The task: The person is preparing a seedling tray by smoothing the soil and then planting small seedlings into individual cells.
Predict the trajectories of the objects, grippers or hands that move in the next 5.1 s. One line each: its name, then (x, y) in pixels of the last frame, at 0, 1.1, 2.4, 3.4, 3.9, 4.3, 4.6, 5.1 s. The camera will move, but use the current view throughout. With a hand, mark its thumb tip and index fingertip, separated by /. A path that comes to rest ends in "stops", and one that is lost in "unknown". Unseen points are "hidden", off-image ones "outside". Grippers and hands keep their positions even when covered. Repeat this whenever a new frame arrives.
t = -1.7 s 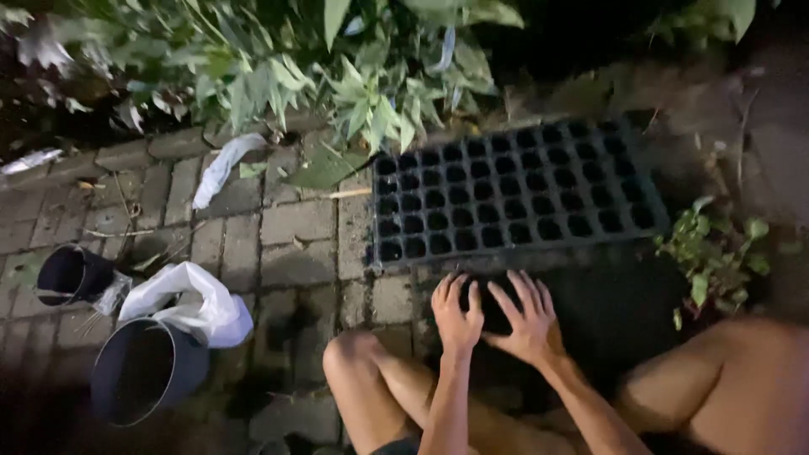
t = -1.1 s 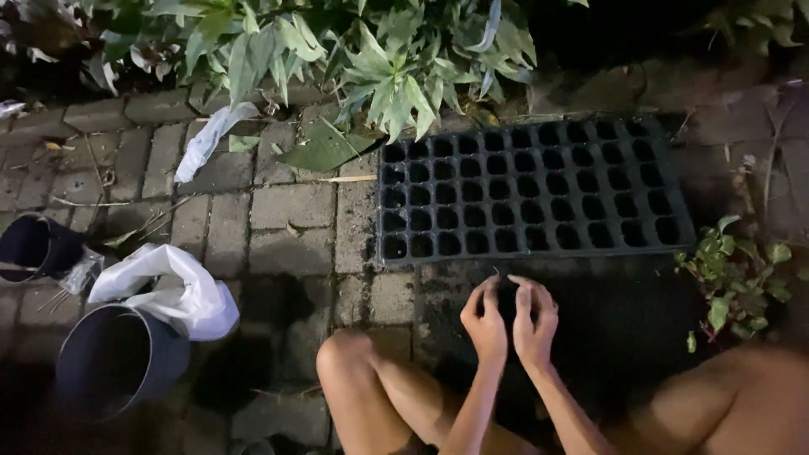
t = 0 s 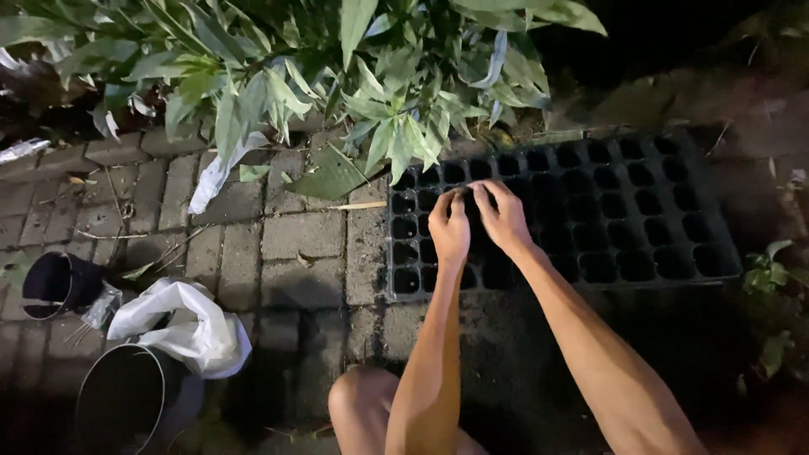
dark potting soil: (473, 215) (505, 253) (499, 287) (559, 338) (476, 280) (495, 270) (552, 261) (506, 291)
left hand: (456, 196)/(463, 188) (500, 238)/(485, 221) (505, 322)/(492, 296) (541, 336)/(540, 319) (456, 275)/(462, 265) (470, 259)/(490, 268) (529, 244)/(547, 247) (482, 284)/(495, 278)
right hand: (476, 189)/(470, 186) (507, 305)/(522, 278) (511, 302)/(517, 275) (578, 326)/(558, 316) (491, 265)/(480, 262) (502, 247)/(489, 256) (567, 244)/(551, 245) (515, 273)/(511, 261)

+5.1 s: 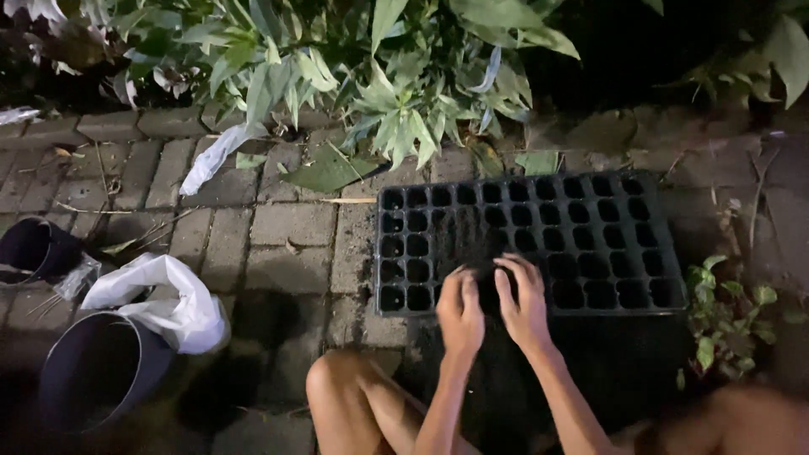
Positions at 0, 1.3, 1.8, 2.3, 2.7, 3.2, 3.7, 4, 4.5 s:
dark potting soil: (488, 288) (508, 348) (505, 343) (509, 327) (510, 219) (503, 213) (493, 240) (508, 247) (516, 244)
left hand: (467, 280)/(479, 275) (495, 334)/(458, 303) (495, 332)/(499, 317) (487, 312)/(493, 302) (500, 200)/(501, 196) (490, 194)/(504, 199) (469, 221)/(457, 203) (505, 214)/(493, 203) (570, 212)/(569, 198)
right hand: (497, 272)/(494, 261) (508, 370)/(551, 308) (507, 365)/(516, 321) (533, 317)/(519, 312) (516, 202)/(513, 205) (512, 199)/(502, 197) (594, 276)/(614, 243) (575, 277)/(602, 242) (568, 294)/(584, 248)

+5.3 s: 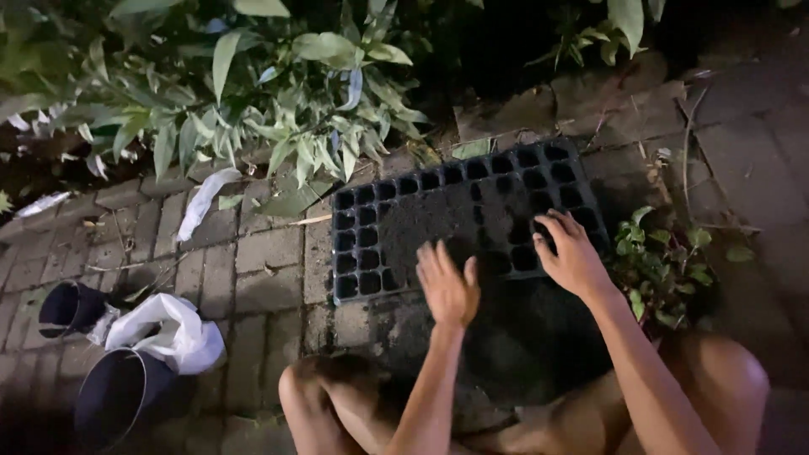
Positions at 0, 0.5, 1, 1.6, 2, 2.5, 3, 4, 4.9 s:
dark potting soil: (506, 310) (514, 336) (508, 323) (472, 309) (462, 314) (480, 238) (496, 192) (523, 253) (510, 319)
left hand: (474, 260)/(439, 243) (501, 323)/(475, 278) (483, 307)/(458, 286) (452, 307)/(455, 290) (437, 311)/(446, 296) (455, 222)/(464, 215) (476, 178)/(486, 183) (506, 228)/(518, 224) (479, 309)/(471, 290)
right hand: (537, 237)/(537, 218) (538, 288)/(547, 273) (525, 284)/(532, 275) (480, 297)/(472, 290) (473, 299)/(461, 294) (481, 207)/(476, 215) (487, 174)/(488, 177) (536, 245)/(527, 229) (547, 280)/(553, 270)

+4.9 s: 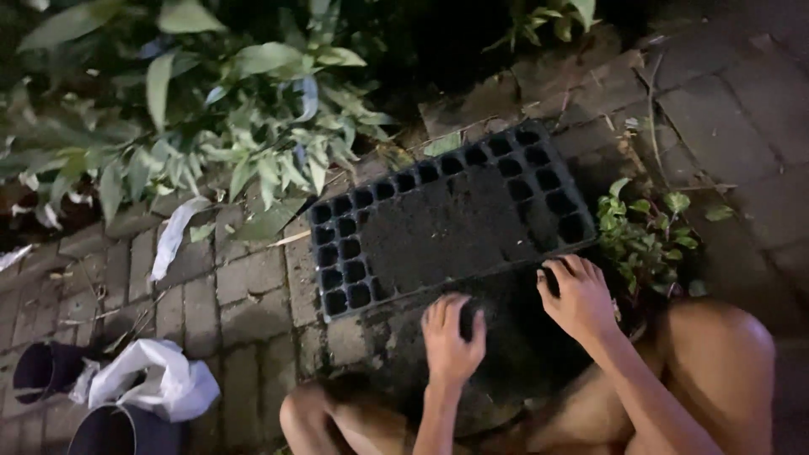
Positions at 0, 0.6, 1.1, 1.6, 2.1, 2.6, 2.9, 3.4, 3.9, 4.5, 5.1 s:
dark potting soil: (512, 322) (494, 332) (513, 346) (520, 340) (479, 320) (441, 319) (448, 328) (504, 259) (538, 204) (563, 216) (572, 300)
bunch of small leafy seedlings: (645, 236) (645, 236) (645, 236) (645, 236) (645, 236) (645, 236) (645, 236) (645, 236) (645, 236) (645, 236) (621, 236)
left hand: (478, 317)/(468, 299) (456, 308)/(440, 287) (510, 397)/(501, 321) (506, 343)/(477, 303) (478, 312)/(463, 294) (429, 317)/(427, 298) (425, 322)/(435, 303) (474, 245)/(493, 243) (507, 190)/(542, 186) (548, 231)/(554, 191) (587, 333)/(578, 288)
right hand: (543, 276)/(548, 265) (513, 284)/(518, 264) (509, 310)/(504, 285) (539, 284)/(556, 262) (485, 301)/(483, 279) (455, 307)/(442, 296) (461, 307)/(443, 302) (527, 231)/(515, 232) (564, 175)/(544, 184) (569, 184)/(566, 175) (601, 251)/(602, 198)

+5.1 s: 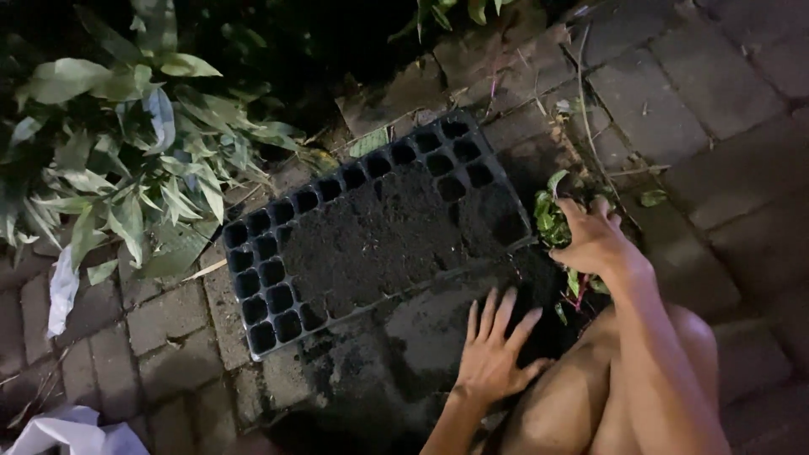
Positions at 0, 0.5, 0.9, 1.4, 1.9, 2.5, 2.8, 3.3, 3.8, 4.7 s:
dark potting soil: (531, 322) (520, 315) (534, 309) (514, 331) (461, 355) (441, 342) (441, 336) (451, 359) (450, 377) (492, 340)
left hand: (549, 360)/(537, 308) (516, 307)/(508, 267) (550, 303)/(534, 247) (505, 313)/(507, 288) (413, 344)/(371, 324) (411, 314)/(381, 298) (423, 317)/(391, 295) (456, 377)/(438, 325) (437, 397)/(430, 391) (469, 278)/(466, 272)
right hand: (562, 258)/(560, 198) (573, 271)/(560, 203) (555, 304)/(559, 219) (578, 283)/(561, 227) (491, 312)/(507, 268) (455, 302)/(469, 260) (449, 304)/(451, 265) (452, 366)/(444, 317) (469, 384)/(446, 303) (490, 285)/(497, 277)

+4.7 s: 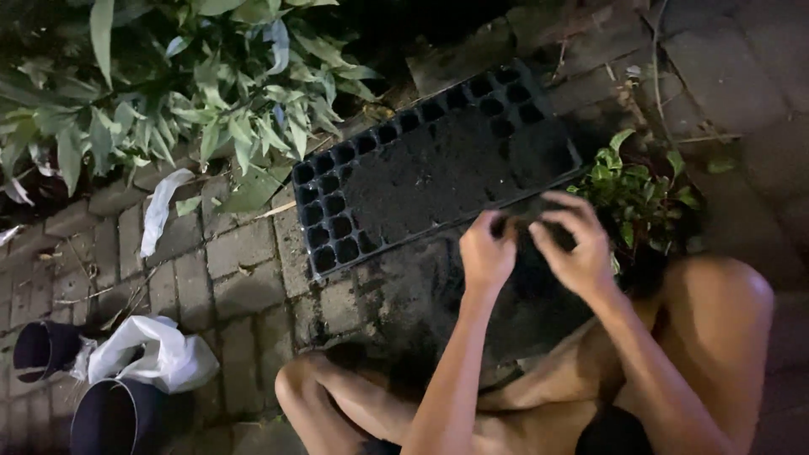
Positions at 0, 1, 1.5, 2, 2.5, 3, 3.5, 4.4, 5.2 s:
dark potting soil: (531, 278) (570, 260) (580, 265) (579, 276) (577, 284) (535, 294) (501, 306) (442, 280) (467, 238)
bunch of small leafy seedlings: (636, 197) (626, 184) (620, 187) (624, 187) (621, 186) (625, 181) (630, 195) stops
left hand: (512, 222)/(509, 219) (567, 235)/(572, 203) (576, 248)/(584, 218) (576, 267)/(583, 250) (584, 270)/(594, 232) (567, 321)/(557, 276) (489, 288)/(467, 258) (421, 279)/(425, 257) (439, 227)/(448, 210)
right hand: (533, 227)/(540, 221) (606, 238)/(595, 189) (612, 232)/(599, 192) (599, 225)/(600, 184) (609, 221)/(599, 184) (605, 220)/(605, 176) (500, 238)/(503, 215) (457, 268)/(442, 257) (488, 205)/(485, 201)

